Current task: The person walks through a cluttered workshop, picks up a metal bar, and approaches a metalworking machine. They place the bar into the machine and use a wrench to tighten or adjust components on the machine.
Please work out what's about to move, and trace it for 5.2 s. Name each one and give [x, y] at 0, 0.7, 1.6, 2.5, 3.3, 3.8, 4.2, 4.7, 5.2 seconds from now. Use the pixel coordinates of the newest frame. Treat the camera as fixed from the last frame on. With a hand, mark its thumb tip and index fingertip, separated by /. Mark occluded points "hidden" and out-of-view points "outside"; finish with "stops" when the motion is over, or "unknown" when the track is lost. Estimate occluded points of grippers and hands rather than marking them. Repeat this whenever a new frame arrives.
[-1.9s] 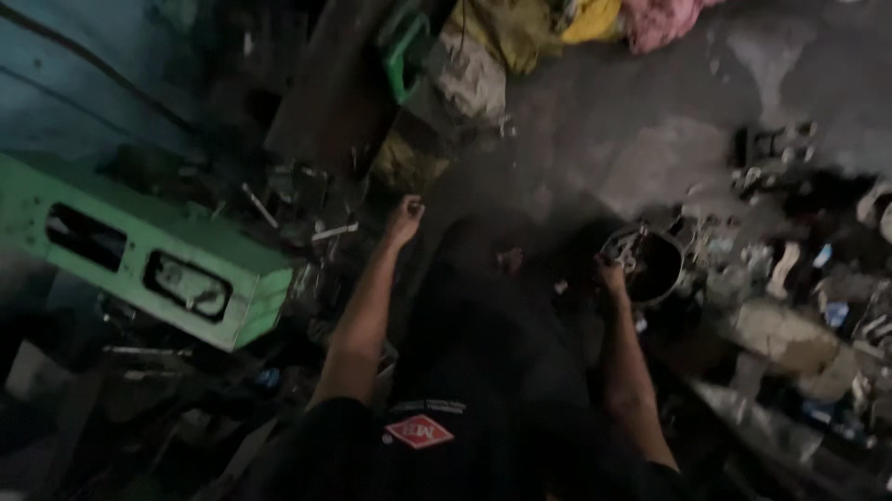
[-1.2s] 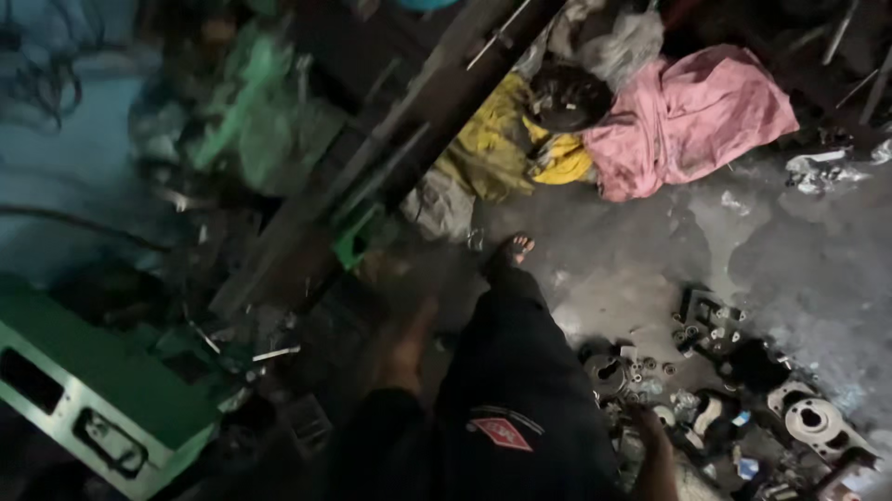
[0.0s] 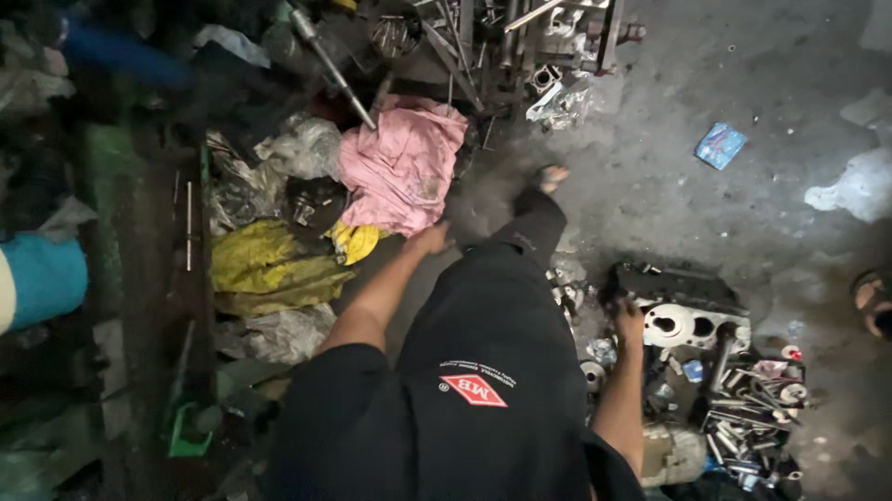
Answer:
left hand: [471, 242]/[464, 209] [739, 75]/[715, 54] [783, 116]/[760, 102] outside outside outside outside outside outside
right hand: [614, 275]/[612, 274] [815, 282]/[793, 283] outside outside outside outside outside outside outside

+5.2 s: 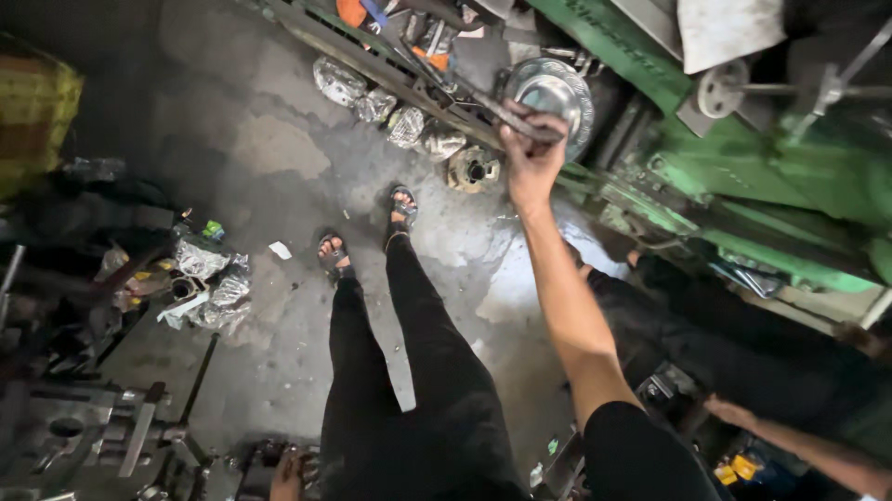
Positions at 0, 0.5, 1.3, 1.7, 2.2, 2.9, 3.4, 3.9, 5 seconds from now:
bent metal bar: [502, 114] [513, 255] [548, 474] outside outside outside outside outside outside
left hand: [299, 420]/[313, 416] [339, 390]/[335, 378] [437, 471]/[437, 446] [527, 486]/[540, 466] [611, 482]/[632, 427] outside outside outside outside
right hand: [502, 121]/[532, 109] [526, 273]/[577, 248] outside/[647, 433] outside outside outside outside outside outside

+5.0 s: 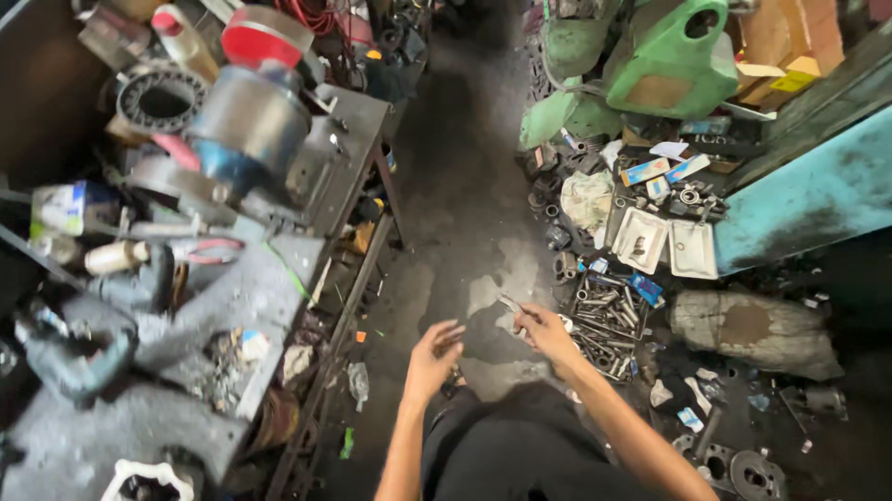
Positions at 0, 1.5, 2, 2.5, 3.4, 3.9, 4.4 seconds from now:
bent metal bar: [519, 310] outside outside outside outside outside outside
left hand: [460, 350]/[455, 323] outside outside outside outside outside outside
right hand: [520, 320]/[514, 315] outside outside outside outside outside outside

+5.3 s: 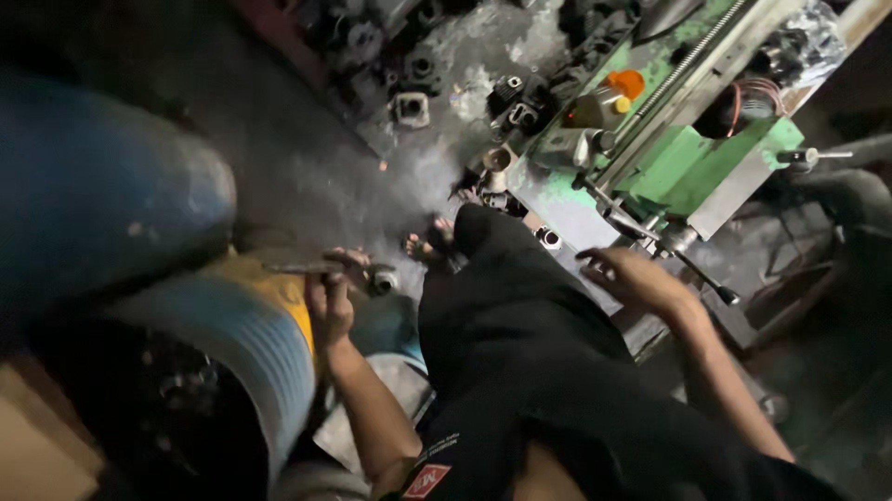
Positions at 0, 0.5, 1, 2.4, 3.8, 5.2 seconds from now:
bent metal bar: [312, 267] [526, 106] outside outside outside outside
left hand: [344, 270]/[349, 259] [487, 121]/[504, 117] [581, 3]/outside outside outside outside
right hand: [585, 272]/[580, 256] [517, 162]/[508, 159] [628, 14]/[615, 6] outside outside outside

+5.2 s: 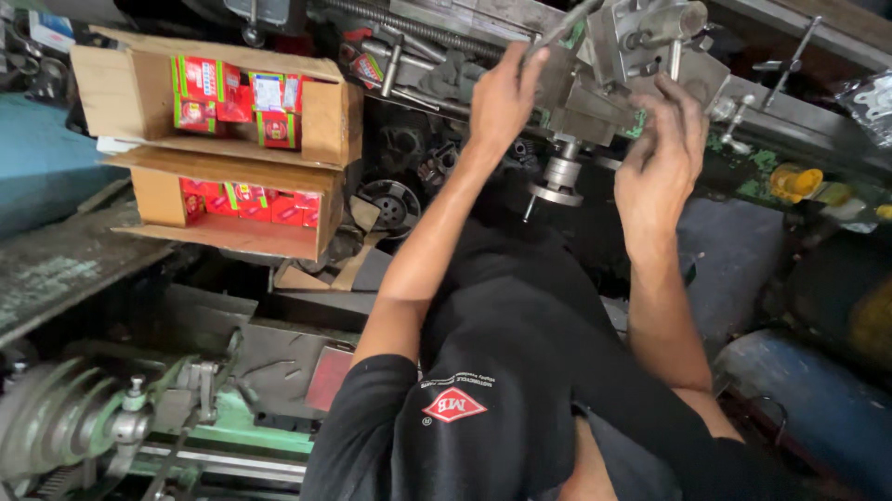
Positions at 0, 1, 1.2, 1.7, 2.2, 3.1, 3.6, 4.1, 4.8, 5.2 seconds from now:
bent metal bar: [560, 28] [589, 27] [589, 27] [589, 27] [589, 27] [589, 27] [589, 27] [580, 24] outside outside
square lathe tool post: [641, 38] [641, 38] [641, 38] [641, 38] [641, 38] [641, 38] [641, 38] [640, 19] [639, 4] [639, 2]
left hand: [543, 55]/[531, 49] [561, 74]/[547, 16] [513, 98]/[502, 63] [726, 179]/[735, 127] [631, 224]/[624, 196] [889, 287]/outside [612, 179]/[620, 176] [576, 44]/outside outside outside
right hand: [657, 137]/[638, 102] [636, 136]/[618, 110] [647, 151]/[668, 111] [657, 221]/[657, 216] [697, 193]/[692, 186] [682, 227]/[676, 217] [669, 171]/[667, 160] [602, 50]/outside [593, 14]/outside [592, 8]/outside

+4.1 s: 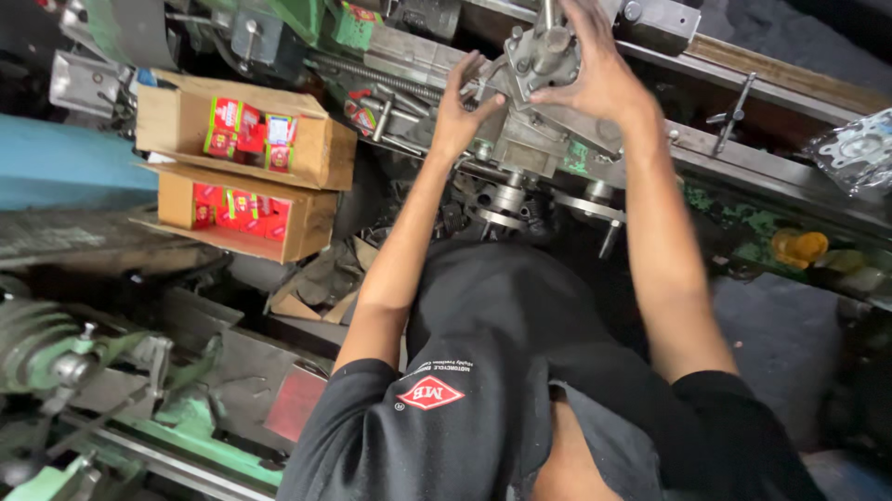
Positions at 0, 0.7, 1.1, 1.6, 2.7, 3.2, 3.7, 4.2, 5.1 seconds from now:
bent metal bar: [492, 67] [500, 44] [503, 41] [503, 38] hidden hidden [509, 41] stops
square lathe tool post: [544, 64] [549, 56] [551, 55] [553, 47] [546, 65] stops
steel tool post locking lever: [549, 14] [549, 14] [549, 14] [549, 14] [501, 41] [521, 18] [622, 76] [579, 123] [580, 115]
left hand: [510, 93]/[476, 38] [536, 54]/[535, 5] [531, 49]/outside [528, 51]/outside [507, 54]/[488, 12] [495, 30]/[480, 4] [668, 104]/[658, 71] [611, 142]/[583, 135] [520, 184]/[527, 162]
right hand: [536, 99]/outside [530, 73]/[580, 11] [530, 68]/[590, 21] [531, 69]/[598, 22] [528, 185]/[528, 161] [525, 193]/[523, 177] [574, 237]/[572, 227] [567, 215]/[563, 208] [592, 223]/[589, 214]

